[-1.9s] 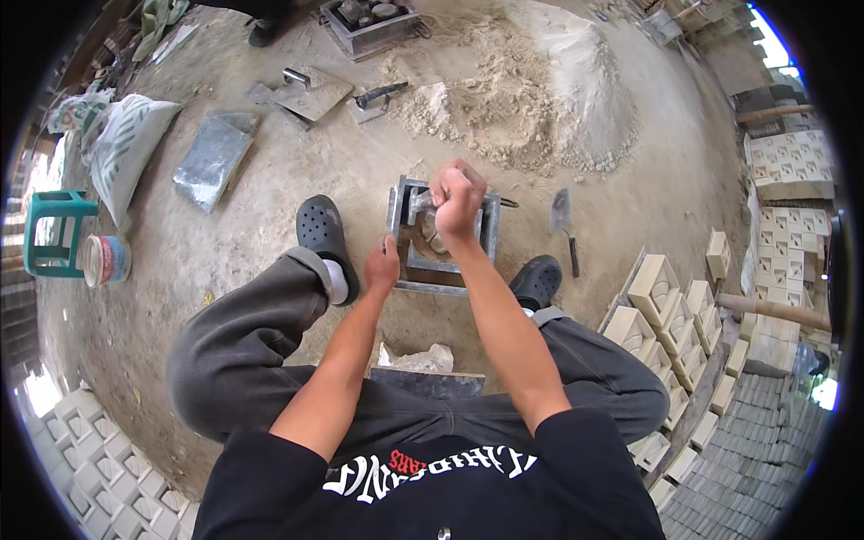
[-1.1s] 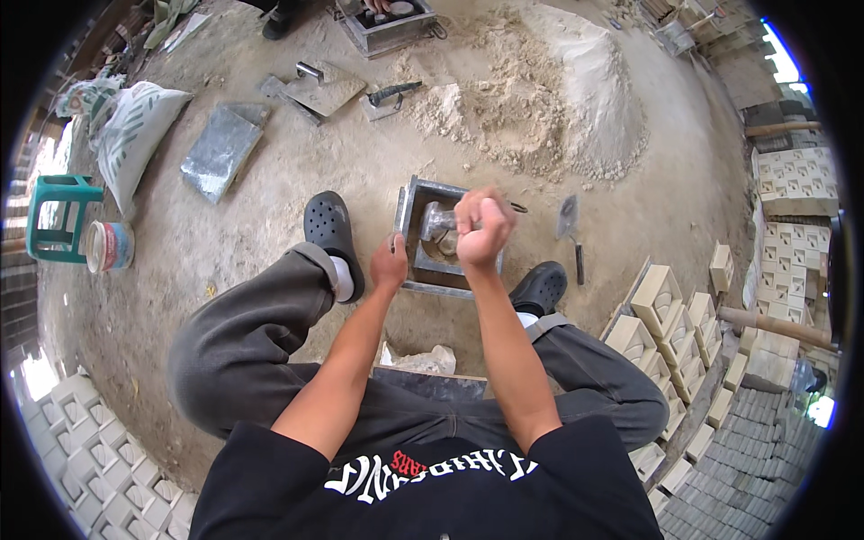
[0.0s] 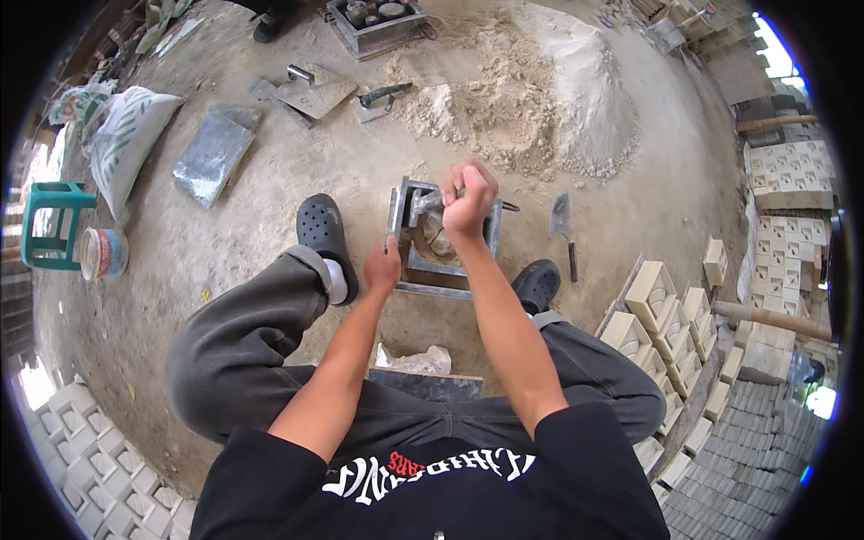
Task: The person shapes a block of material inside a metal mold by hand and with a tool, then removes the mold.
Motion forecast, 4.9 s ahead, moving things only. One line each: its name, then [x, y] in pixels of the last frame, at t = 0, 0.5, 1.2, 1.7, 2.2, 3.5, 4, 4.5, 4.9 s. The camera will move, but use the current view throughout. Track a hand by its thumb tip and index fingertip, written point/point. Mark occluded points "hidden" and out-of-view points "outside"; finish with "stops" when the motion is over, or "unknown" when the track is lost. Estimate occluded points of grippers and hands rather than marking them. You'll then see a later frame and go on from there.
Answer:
T-shaped metal hand tamper: [432, 201] [439, 206] [442, 205] [439, 205] [435, 201] [415, 240] [412, 263] [404, 280] [438, 277]
left hand: [391, 238]/[391, 242] [388, 241]/[388, 245] [390, 240]/[389, 241] [392, 239]/[391, 242] [392, 241]/[391, 246] [382, 221]/[376, 231] [394, 220]/[395, 219] [396, 226]/[390, 233] [391, 230]/[387, 234]
right hand: [475, 164]/[466, 189] [478, 169]/[469, 195] [485, 166]/[476, 189] [477, 163]/[471, 189] [474, 163]/[465, 186] [457, 207]/[442, 235] [455, 234]/[441, 264] [438, 256]/[427, 285] [458, 251]/[435, 277]

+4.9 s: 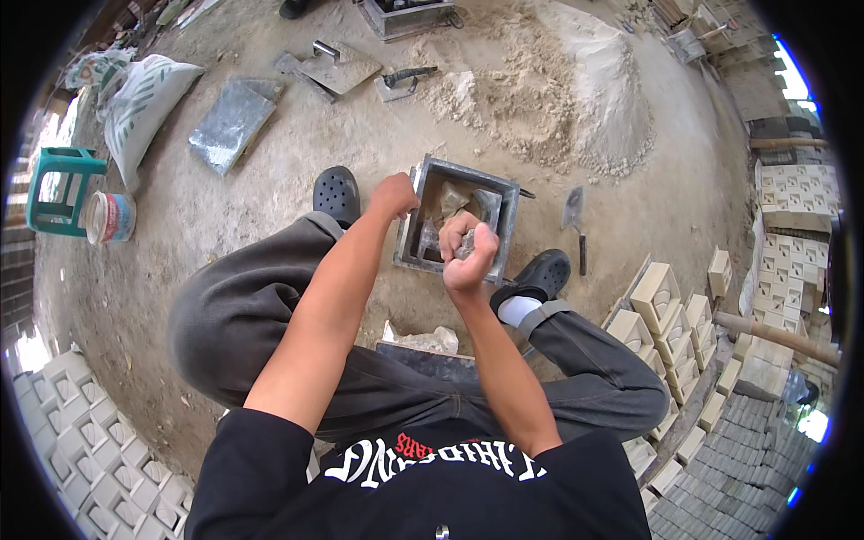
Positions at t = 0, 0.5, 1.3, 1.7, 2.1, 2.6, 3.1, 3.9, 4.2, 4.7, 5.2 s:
T-shaped metal hand tamper: [463, 244] [437, 243] [439, 235] [446, 226] [458, 218] [447, 233] [431, 245] [441, 243] [442, 237] [453, 237] [442, 201]
left hand: [411, 206]/[406, 209] [414, 201]/[405, 206] [410, 204]/[405, 203] [414, 208]/[408, 210] [415, 204]/[409, 208] [413, 204]/[406, 207] [413, 207]/[408, 209] [414, 210]/[408, 211] [412, 208]/[408, 203] [413, 207]/[403, 194] [407, 203]/[400, 191]
right hand: [486, 220]/[459, 246] [498, 239]/[469, 263] [503, 232]/[470, 262] [505, 204]/[473, 240] [531, 207]/[493, 237] [465, 198]/[444, 240] [493, 228]/[461, 267] [513, 229]/[476, 264] [512, 228]/[473, 262] [532, 219]/[493, 248] [464, 175]/[439, 214]

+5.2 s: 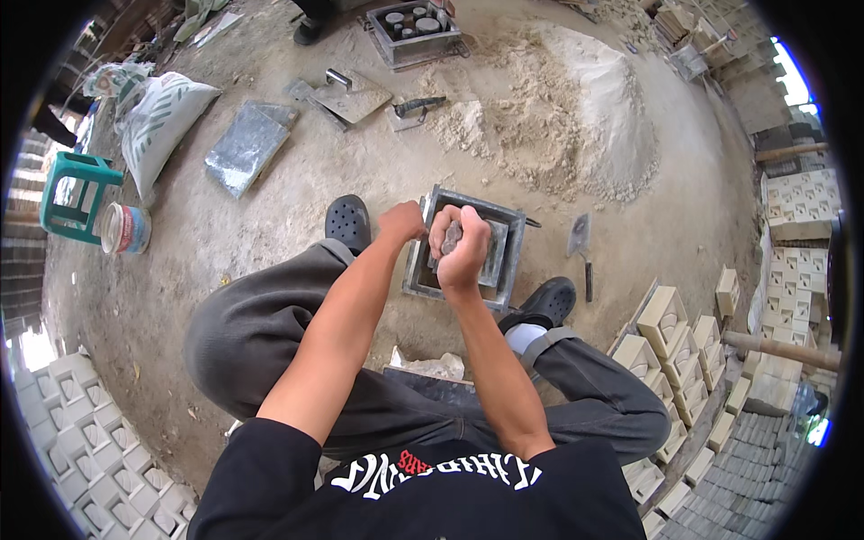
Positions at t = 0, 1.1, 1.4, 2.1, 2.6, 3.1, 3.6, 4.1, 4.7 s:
T-shaped metal hand tamper: [451, 236] [456, 236] [461, 227] [493, 207] [477, 231] [470, 234] [458, 245] [481, 219] [476, 238]
left hand: [419, 234]/[412, 222] [427, 242]/[420, 239] [429, 239]/[414, 247] [414, 240]/[414, 264] stops
right hand: [472, 211]/[448, 248] [519, 195]/[489, 230] [531, 188]/[496, 223] [522, 168]/[491, 205] [523, 174]/[493, 210] [520, 179]/[491, 217] [507, 206]/[480, 245] [544, 188]/[512, 224] [488, 198]/[492, 226]

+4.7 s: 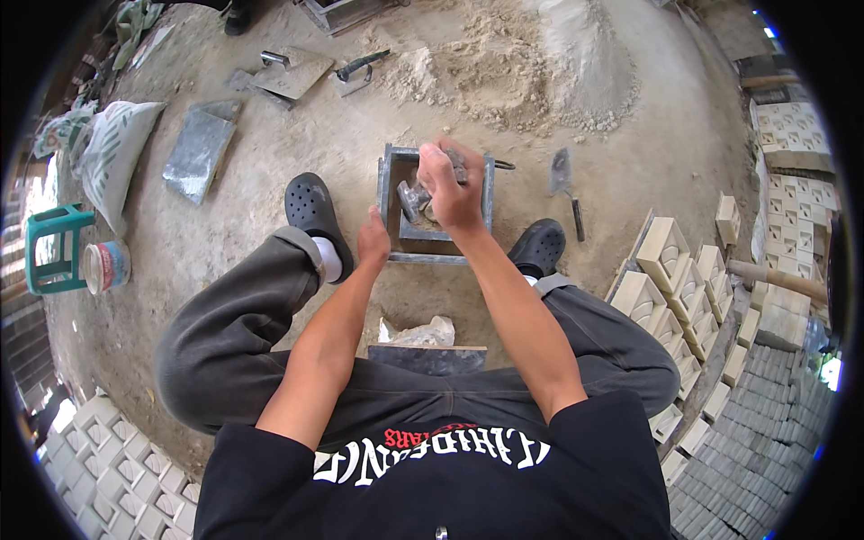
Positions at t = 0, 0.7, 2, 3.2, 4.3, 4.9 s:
T-shaped metal hand tamper: [420, 196] [427, 205] [424, 214] [414, 209] [428, 215] [445, 220]
right hand: [424, 149]/[437, 179] [447, 179]/[450, 202] [449, 183]/[448, 216] [447, 155]/[442, 194] [478, 178]/[471, 216] [492, 205]/[488, 238]

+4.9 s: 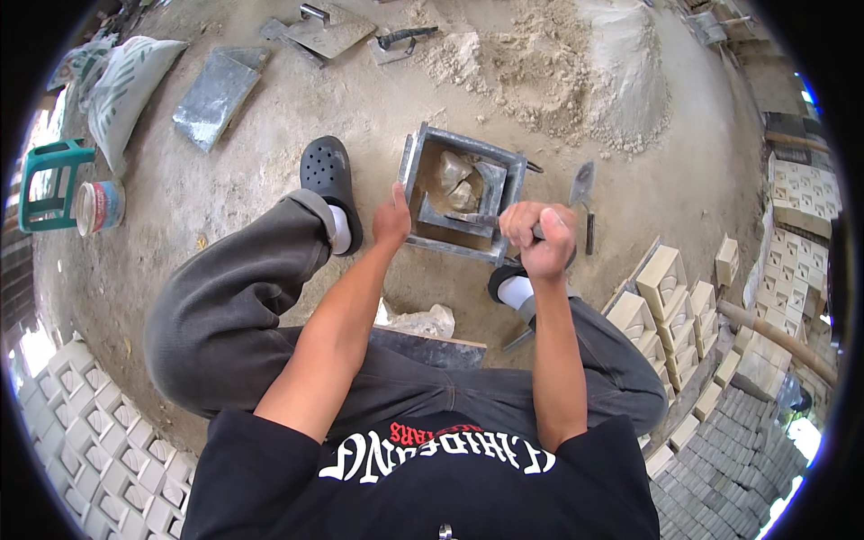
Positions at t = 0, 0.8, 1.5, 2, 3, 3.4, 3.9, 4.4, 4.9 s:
T-shaped metal hand tamper: [483, 220] [476, 218] [459, 192] [461, 174] [445, 170] [420, 188] [428, 223] [429, 261] [460, 260]
left hand: [398, 190]/[401, 214] [399, 190]/[401, 216] [400, 188]/[405, 210] [405, 190]/[408, 209] [403, 191]/[406, 210] [395, 177]/[403, 195] [415, 178]/[401, 208] [417, 185]/[404, 198] [416, 186]/[405, 197]
right hand: [535, 216]/[522, 246] [539, 207]/[522, 236] [532, 153]/[505, 184] [522, 139]/[501, 165] [486, 123]/[475, 149] [448, 144]/[444, 176] [457, 193]/[455, 223] [498, 277]/[467, 264] [577, 337]/[486, 290]

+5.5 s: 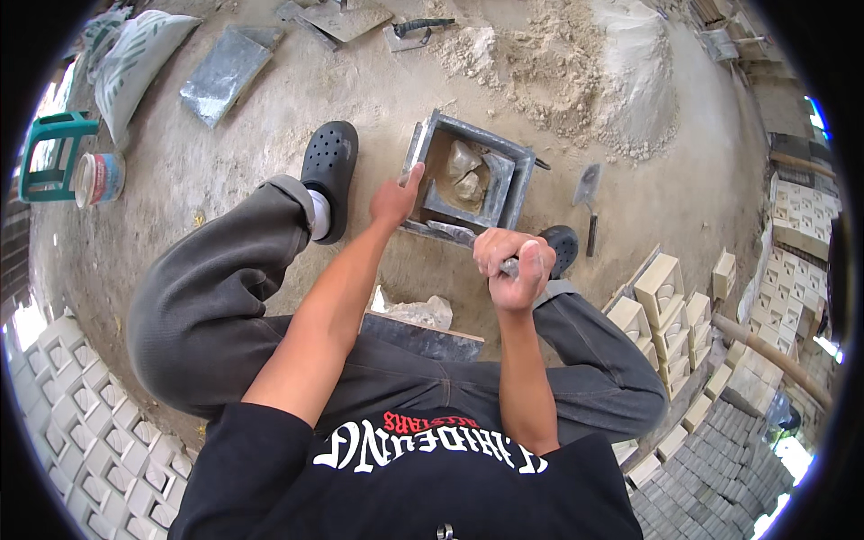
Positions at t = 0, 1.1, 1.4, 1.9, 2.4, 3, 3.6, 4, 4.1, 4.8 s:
T-shaped metal hand tamper: [462, 236] [443, 236] [441, 237] [438, 235] [454, 238] [443, 227] [439, 229] [450, 242] stops
right hand: [530, 249]/[490, 273] [507, 250]/[479, 273] [495, 255]/[475, 276] [488, 252]/[470, 271] [503, 265]/[486, 279] [484, 263]/[475, 273] [477, 250]/[475, 266] [503, 260]/[490, 279] stops

